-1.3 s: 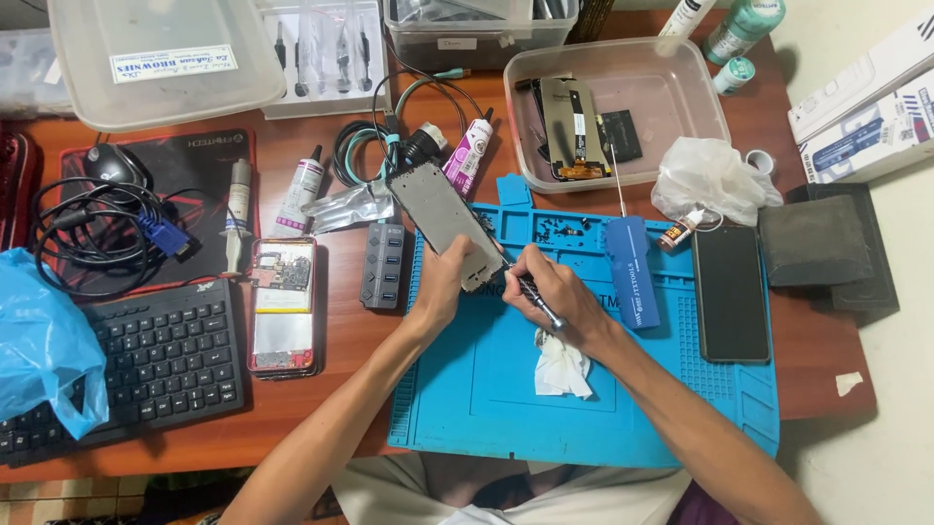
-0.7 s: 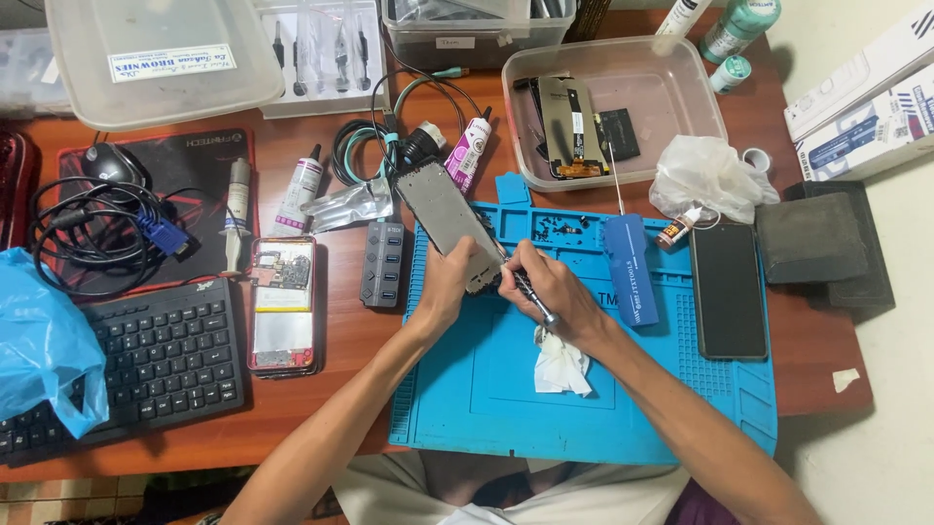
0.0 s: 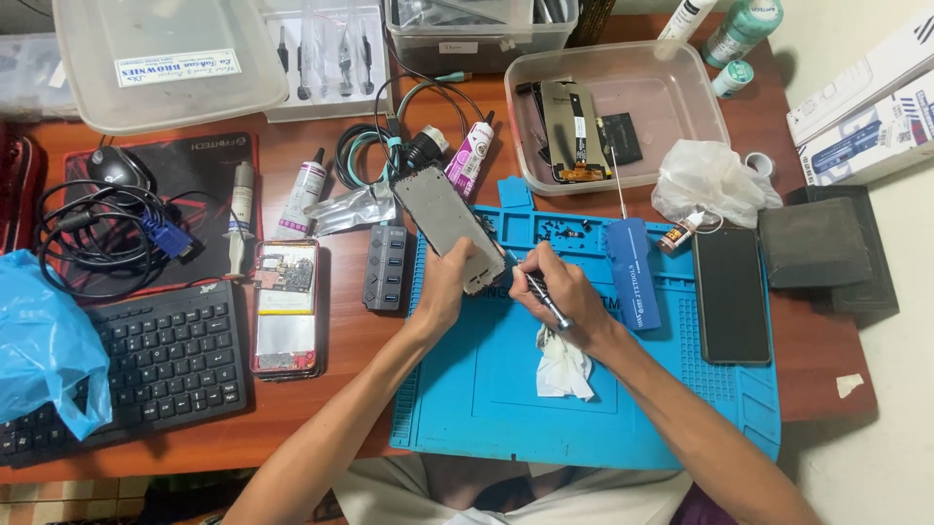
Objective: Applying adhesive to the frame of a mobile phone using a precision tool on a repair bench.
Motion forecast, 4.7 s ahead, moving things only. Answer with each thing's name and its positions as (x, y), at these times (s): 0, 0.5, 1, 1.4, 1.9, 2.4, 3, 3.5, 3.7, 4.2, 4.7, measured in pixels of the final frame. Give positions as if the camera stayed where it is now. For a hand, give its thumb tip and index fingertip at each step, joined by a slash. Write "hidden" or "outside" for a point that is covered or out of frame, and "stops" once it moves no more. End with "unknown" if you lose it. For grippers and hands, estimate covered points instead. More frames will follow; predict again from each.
gray phone frame: (448, 227) (447, 228) (445, 227) (441, 227) (441, 224) (444, 226) (442, 225) (428, 203) (432, 200) (428, 196) (429, 187)
black and silver precision screwdriver: (541, 295) (540, 298) (536, 298) (531, 297) (544, 292) (535, 295) (544, 274) (525, 271) stops
blue electric glue remover tool: (633, 273) (633, 273) (633, 273) (633, 273) (633, 273) (633, 273) (633, 273) (633, 273) (633, 273) (628, 262) (581, 245)
left hand: (485, 246)/(473, 224) (486, 245)/(474, 231) (492, 239)/(475, 226) (487, 241)/(476, 231) (480, 227)/(492, 237) (479, 230)/(482, 239) (474, 235)/(476, 239) (478, 206)/(477, 207) (462, 209)/(475, 183) (388, 195)/(452, 171) (389, 191)/(467, 175)
right hand: (513, 271)/(522, 272) (511, 275)/(524, 274) (508, 278)/(521, 279) (503, 279)/(512, 279) (515, 270)/(528, 270) (507, 277)/(519, 276) (520, 257)/(527, 253) (538, 251)/(513, 240) (536, 256)/(519, 238) (605, 257)/(649, 221) (557, 258)/(557, 214)

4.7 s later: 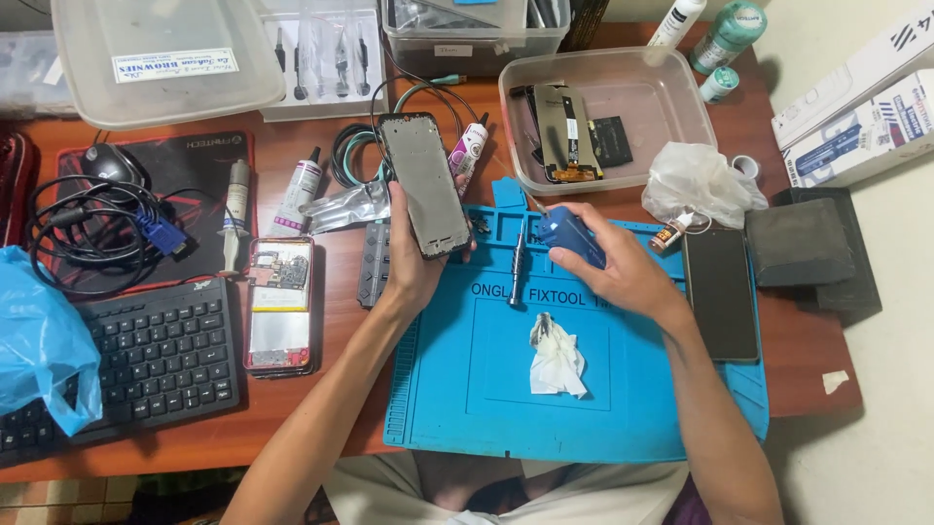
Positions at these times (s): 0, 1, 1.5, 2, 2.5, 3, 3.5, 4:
blue electric glue remover tool: (574, 242) (576, 265) stops
left hand: (385, 188)/(461, 174) (396, 191)/(469, 186) (400, 192)/(469, 186) (398, 190)/(469, 184) (398, 189)/(470, 184) (407, 192)/(474, 189) (401, 193)/(467, 187) (393, 188)/(465, 177)
right hand: (551, 255)/(550, 213) (551, 296)/(561, 244) (551, 297)/(560, 244) (547, 299)/(559, 242) (548, 298)/(560, 246) (551, 302)/(561, 246) (551, 299)/(562, 245) (554, 291)/(565, 239)

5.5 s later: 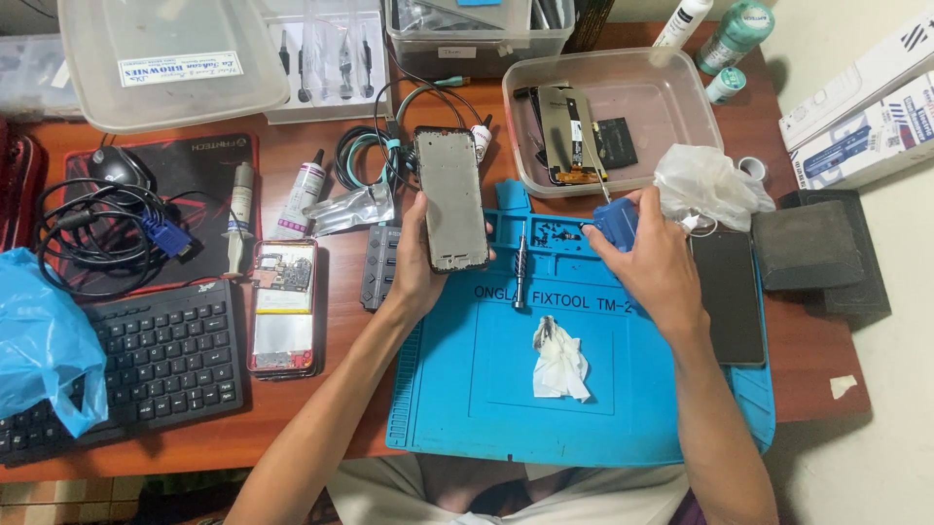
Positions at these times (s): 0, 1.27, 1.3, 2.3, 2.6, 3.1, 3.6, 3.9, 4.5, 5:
gray phone frame: (451, 198) (441, 215) (441, 215) (436, 220) (437, 219) (438, 218) (438, 219) (442, 224) stops
black and silver precision screwdriver: (521, 270) (521, 270) (521, 270) (522, 283) (520, 282) stops
blue electric glue remover tool: (620, 227) (615, 256) stops
left hand: (412, 185)/(479, 192) (405, 190)/(458, 180) (403, 188)/(457, 178) (470, 230)/(469, 228) (474, 229)/(472, 225) (472, 229)/(463, 225) (476, 227)/(461, 220) stops
right hand: (589, 228)/(627, 203) (543, 281)/(518, 271) (542, 281)/(515, 274) (500, 272)/(505, 262) (501, 271)/(504, 263) (498, 273)/(504, 268) (485, 278)/(493, 271) stops

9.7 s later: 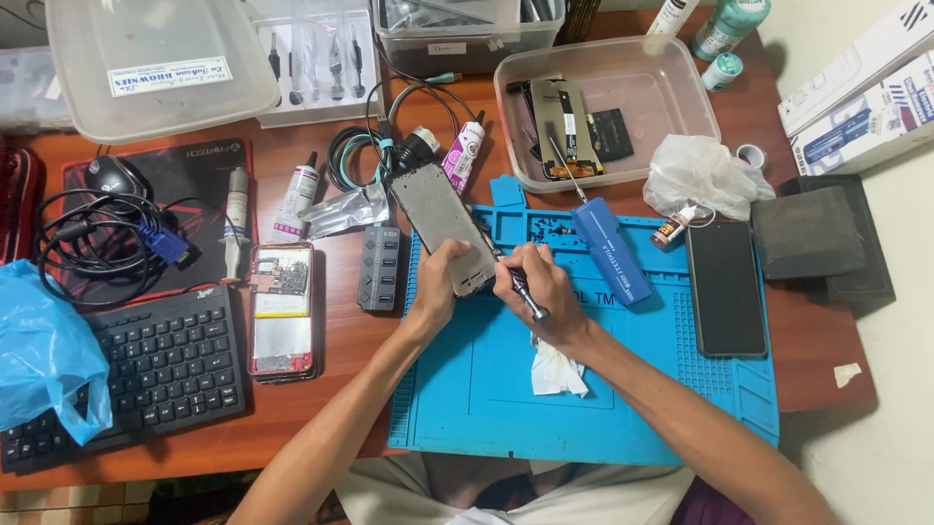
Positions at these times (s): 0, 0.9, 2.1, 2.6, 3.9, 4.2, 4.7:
left hand: (476, 239)/(466, 223) (474, 239)/(465, 224) (474, 242)/(467, 228) (475, 253)/(472, 243) (470, 246)/(467, 238) (473, 247)/(471, 239) (477, 243)/(469, 228)

